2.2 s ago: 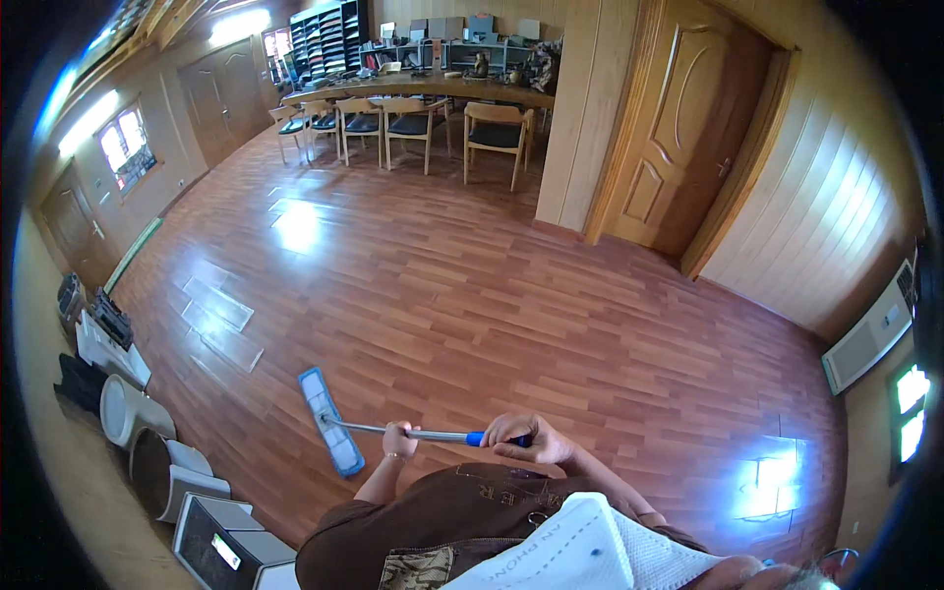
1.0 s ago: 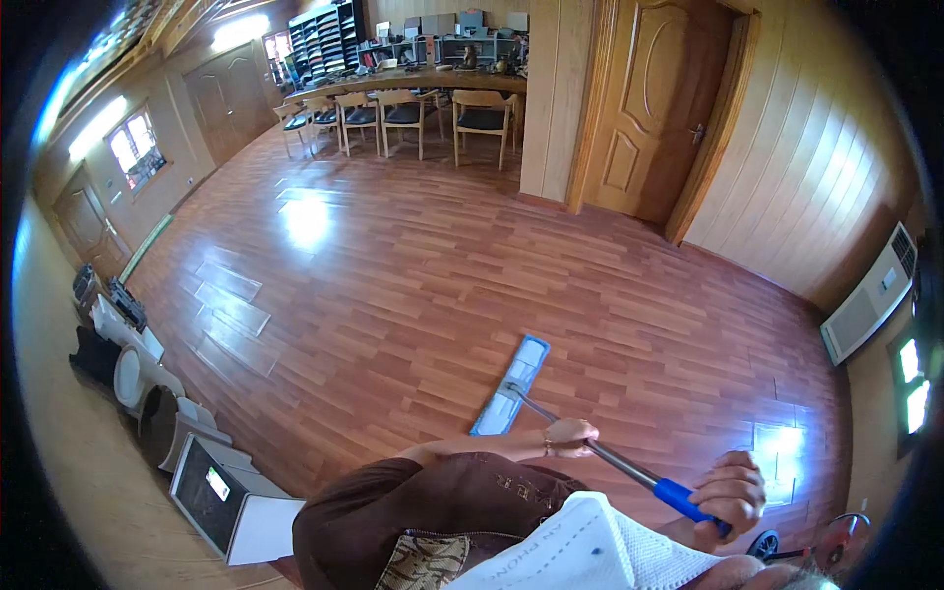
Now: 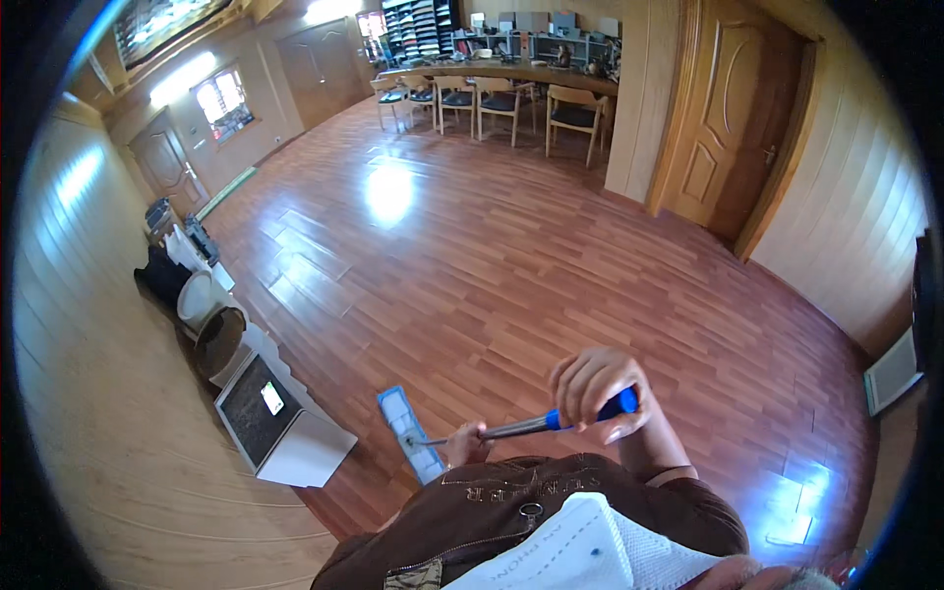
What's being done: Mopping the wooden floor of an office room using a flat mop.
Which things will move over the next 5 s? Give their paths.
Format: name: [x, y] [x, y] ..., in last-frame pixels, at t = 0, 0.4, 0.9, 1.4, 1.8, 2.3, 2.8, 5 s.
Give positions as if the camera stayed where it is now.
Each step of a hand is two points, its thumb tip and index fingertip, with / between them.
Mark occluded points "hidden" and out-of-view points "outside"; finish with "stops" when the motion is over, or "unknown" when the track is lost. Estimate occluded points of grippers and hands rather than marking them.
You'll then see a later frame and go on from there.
flat mop with blue head and metal handle: [491, 434] [496, 472] [571, 460] [672, 429] [621, 429] [537, 431] [559, 388] [553, 453]
left hand: [493, 434]/[485, 433] [489, 472]/[479, 470] [545, 449]/[535, 453] [642, 431]/[649, 435] [618, 483]/[624, 378] [464, 460]/[438, 426] [468, 342]/[474, 321] [619, 572]/[608, 549]
right hand: [614, 443]/[598, 427] [618, 468]/[609, 460] [700, 505]/[692, 495] [781, 537]/[781, 515] [621, 457]/[617, 438] [519, 438]/[528, 433] [556, 402]/[561, 410] [507, 453]/[507, 446]

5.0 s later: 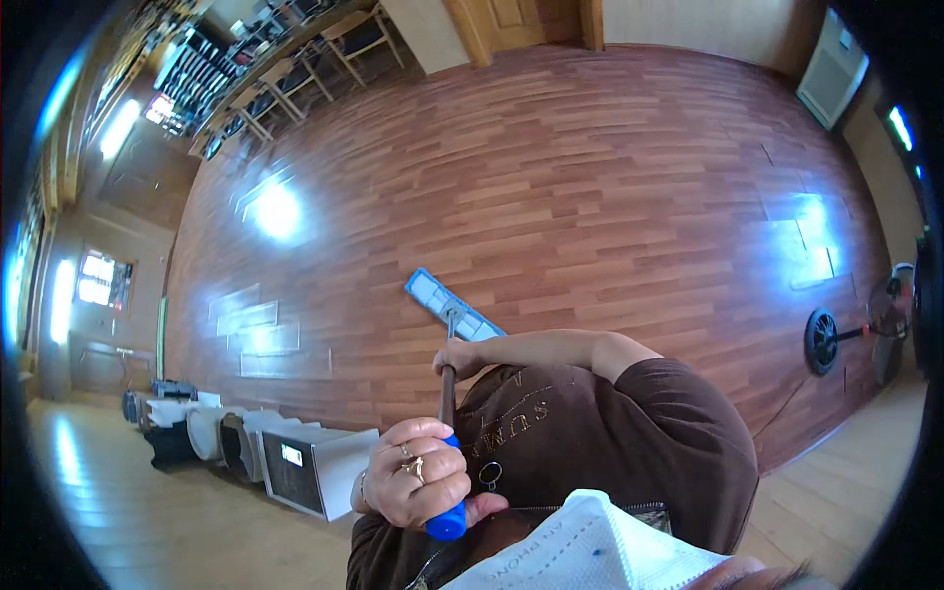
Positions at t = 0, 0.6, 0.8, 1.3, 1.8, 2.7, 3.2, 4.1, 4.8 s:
flat mop with blue head and metal handle: [448, 376] [442, 354] [439, 359] [473, 377] [465, 320] [465, 166] [356, 197] [322, 236] [457, 147]
left hand: [503, 498]/[460, 486] [413, 498]/[386, 488] [348, 495]/[330, 486] [331, 427]/[328, 415] [329, 276]/[329, 263] [350, 181]/[343, 173] [299, 218]/[284, 212] [258, 252]/[248, 255] [387, 164]/[382, 153]
right hand: [448, 383]/[445, 377] [455, 340]/[451, 339] [468, 330]/[470, 329] [530, 356]/[534, 353] [523, 335]/[528, 343] [515, 190]/[518, 187] [392, 218]/[398, 209] [363, 257]/[362, 258] [489, 167]/[490, 161]

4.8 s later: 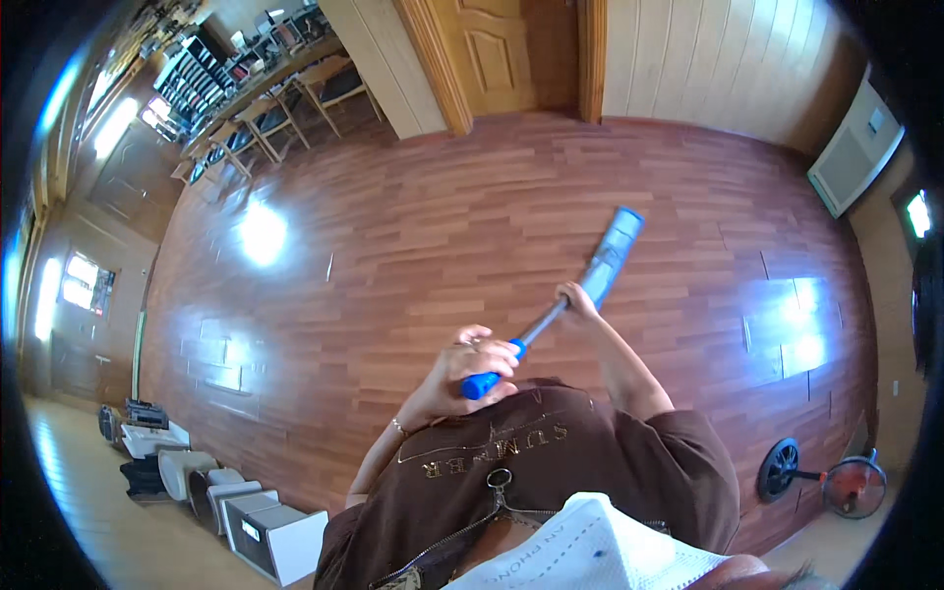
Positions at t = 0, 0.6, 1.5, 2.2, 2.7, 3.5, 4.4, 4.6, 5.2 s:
flat mop with blue head and metal handle: [556, 310] [650, 294] [460, 202] [470, 204] [460, 222] [349, 316] [421, 226] [444, 216] [388, 168]
left hand: [516, 388]/[512, 374] [610, 285]/[611, 275] [482, 218]/[476, 185] [502, 228]/[494, 223] [486, 247]/[477, 246] [379, 337]/[375, 344] [467, 251]/[459, 245] [488, 241]/[480, 234] [417, 194]/[408, 197]
right hand: [559, 305]/[562, 298] [647, 306]/[649, 306] [545, 288]/[546, 270] [490, 198]/[512, 152] [514, 196]/[520, 171] [364, 216]/[356, 212] [427, 189]/[438, 172] [460, 186]/[470, 175] [399, 119]/[404, 119]

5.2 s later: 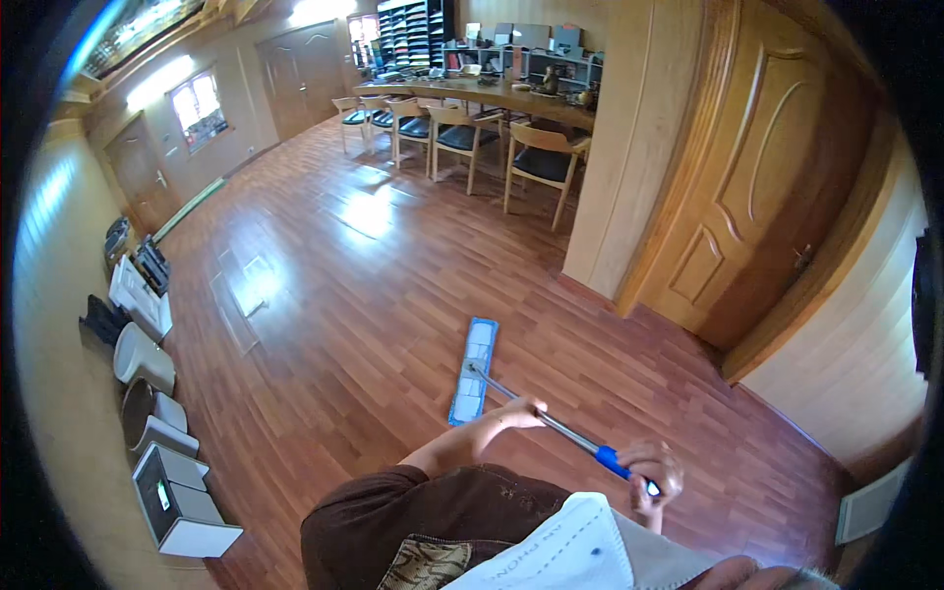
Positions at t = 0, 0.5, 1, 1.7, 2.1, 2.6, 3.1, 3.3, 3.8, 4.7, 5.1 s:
flat mop with blue head and metal handle: [547, 419] [418, 388] [340, 379] [381, 314] [430, 306] [440, 318] [428, 314] [438, 324] [464, 307] [444, 211] [279, 140]
left hand: [546, 424]/[534, 419] [420, 399]/[419, 400] [345, 394]/[338, 397] [385, 329]/[380, 329] [454, 326]/[449, 319] [472, 358]/[471, 349] [447, 365]/[452, 364] [453, 370]/[456, 363] [474, 338]/[464, 336] [473, 286]/[456, 282] [317, 210]/[340, 206]
right hand: [629, 475]/[632, 471] [489, 390]/[485, 380] [381, 349]/[383, 347] [389, 321]/[395, 317] [391, 327]/[401, 324] [364, 312]/[366, 316] [341, 268]/[359, 285] [372, 300]/[393, 311] [487, 308]/[491, 309] [395, 112]/[432, 118] [168, 107]/[191, 98]

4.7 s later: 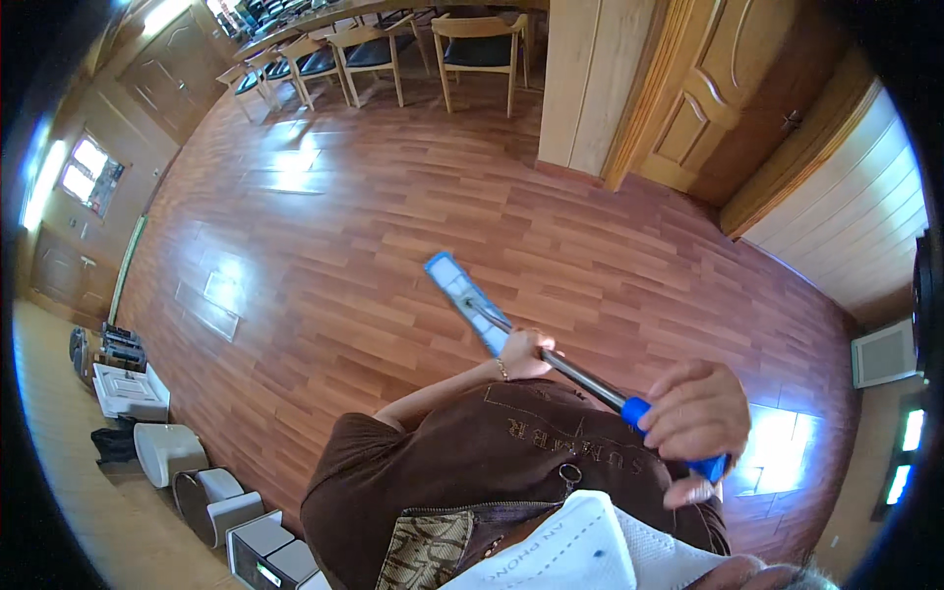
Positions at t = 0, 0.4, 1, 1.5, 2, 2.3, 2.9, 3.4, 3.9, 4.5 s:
flat mop with blue head and metal handle: [553, 358] [310, 450] [171, 465] [220, 465] [88, 413] hidden [268, 354] [367, 420] [545, 466] [651, 483]
left hand: [556, 357]/[535, 357] [401, 436]/[416, 404] unknown
right hand: [651, 503]/[666, 453] outside [231, 458]/[239, 444] [260, 436]/[265, 443] [151, 402]/[149, 403] [79, 300]/[76, 307] [312, 364]/[319, 357] [377, 415]/[378, 406] [527, 444]/[535, 438] [641, 463]/[644, 465]

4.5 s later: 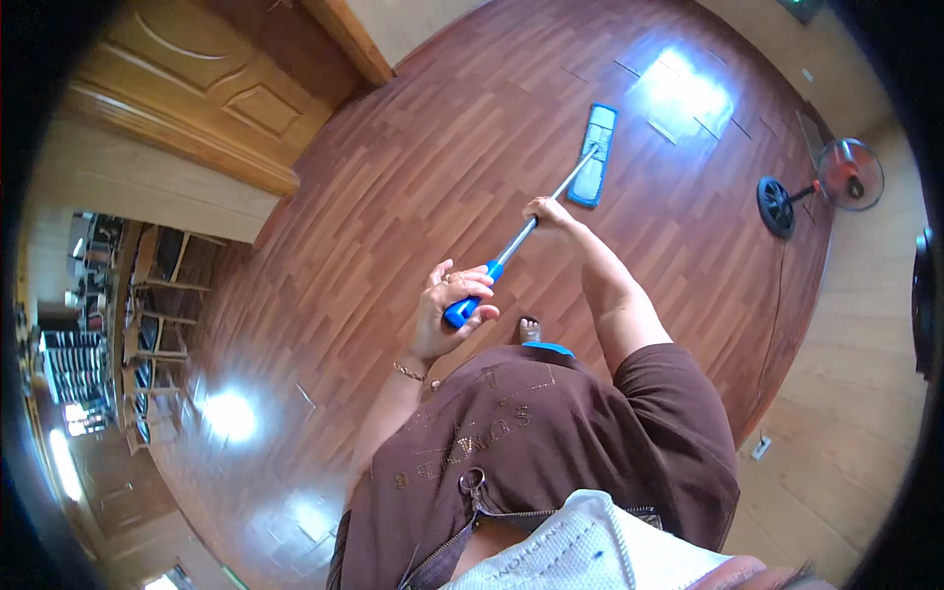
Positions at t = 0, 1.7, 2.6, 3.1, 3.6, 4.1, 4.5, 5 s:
flat mop with blue head and metal handle: [528, 229] [515, 278] [473, 323] [447, 301] [326, 275] [302, 191] [386, 243] [520, 270]
left hand: [495, 316]/[488, 300] [628, 331]/[585, 334] [465, 475]/[434, 438] [370, 413]/[359, 398] [202, 345]/[200, 327] [172, 212]/[175, 195] [237, 308]/[236, 287] [601, 326]/[565, 308]
right hand: [529, 226]/[533, 222] [505, 302]/[502, 295] [478, 341]/[473, 333] [472, 296]/[476, 292] [389, 275]/[399, 278] [364, 216]/[374, 218] [419, 267]/[413, 260] [499, 294]/[491, 287]

